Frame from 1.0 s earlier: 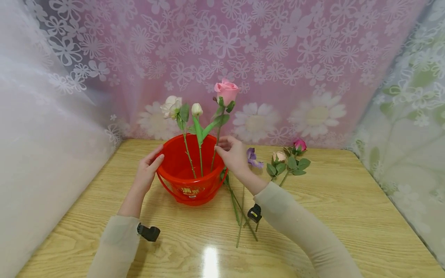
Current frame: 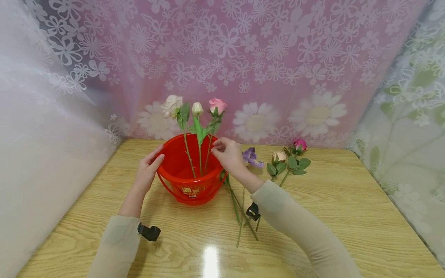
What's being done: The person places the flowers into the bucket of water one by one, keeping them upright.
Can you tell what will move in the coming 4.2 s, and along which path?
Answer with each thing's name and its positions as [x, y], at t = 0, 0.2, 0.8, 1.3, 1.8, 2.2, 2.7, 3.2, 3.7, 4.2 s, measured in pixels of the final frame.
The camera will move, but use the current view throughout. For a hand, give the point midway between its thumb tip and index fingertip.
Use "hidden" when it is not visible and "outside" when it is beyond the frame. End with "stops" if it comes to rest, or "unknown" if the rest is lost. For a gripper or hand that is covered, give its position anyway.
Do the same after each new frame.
right hand: [217, 148] [218, 146] [227, 145] [241, 149] [255, 156] [265, 160] [280, 167] [291, 176] [292, 180] [289, 180]

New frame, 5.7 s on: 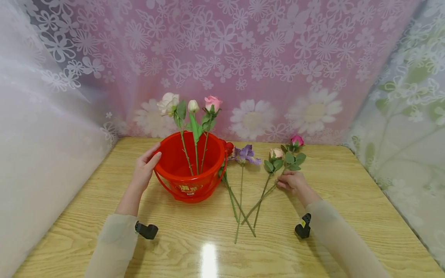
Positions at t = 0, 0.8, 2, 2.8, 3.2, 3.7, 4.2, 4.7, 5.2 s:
magenta rose: [284, 171] [287, 161] [280, 136] [274, 108] [279, 99] [277, 95] [273, 96] [263, 102] [245, 111]
right hand: [285, 175] [289, 167] [278, 147] [269, 121] [273, 109] [270, 104] [265, 105] [255, 113] [240, 124]

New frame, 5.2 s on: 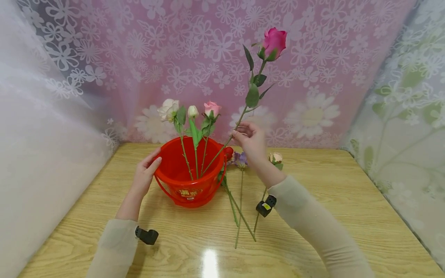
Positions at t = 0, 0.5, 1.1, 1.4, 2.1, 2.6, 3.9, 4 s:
magenta rose: [243, 115] [229, 123] [217, 130] [214, 132] [208, 131] [209, 132] [219, 132] [218, 132]
right hand: [238, 128] [227, 137] [218, 143] [216, 145] [210, 143] [212, 141] [218, 141] [219, 141]

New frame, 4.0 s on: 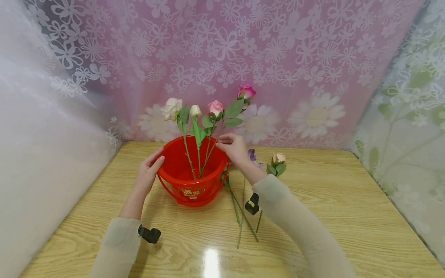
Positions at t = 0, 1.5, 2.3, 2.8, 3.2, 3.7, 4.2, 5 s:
right hand: [222, 141] [262, 170] [277, 182] [280, 185] [281, 186] [280, 186] [276, 187] [271, 189]

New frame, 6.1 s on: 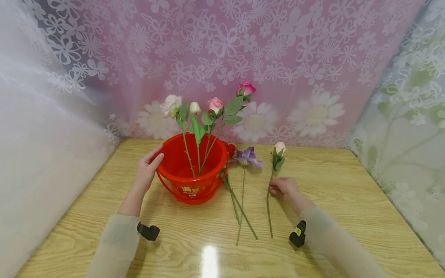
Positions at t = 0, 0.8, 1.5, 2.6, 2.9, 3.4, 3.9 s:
peach rose: [270, 183] [270, 165] [269, 137] [254, 114] [252, 113] [245, 116] [224, 129]
right hand: [274, 181] [274, 165] [271, 141] [255, 117] [254, 115] [247, 117] [226, 132]

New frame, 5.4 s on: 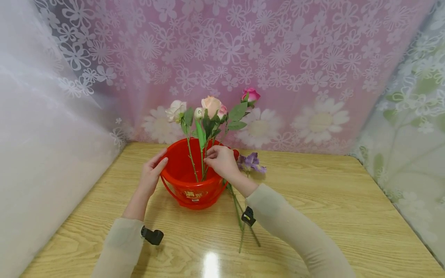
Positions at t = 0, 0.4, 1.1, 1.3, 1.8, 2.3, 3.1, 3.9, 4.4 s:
peach rose: [206, 149] [203, 150] [194, 145] stops
right hand: [210, 158] [209, 159] [213, 155] [220, 154] [235, 154] [247, 158] [248, 178] [246, 193] [244, 198]

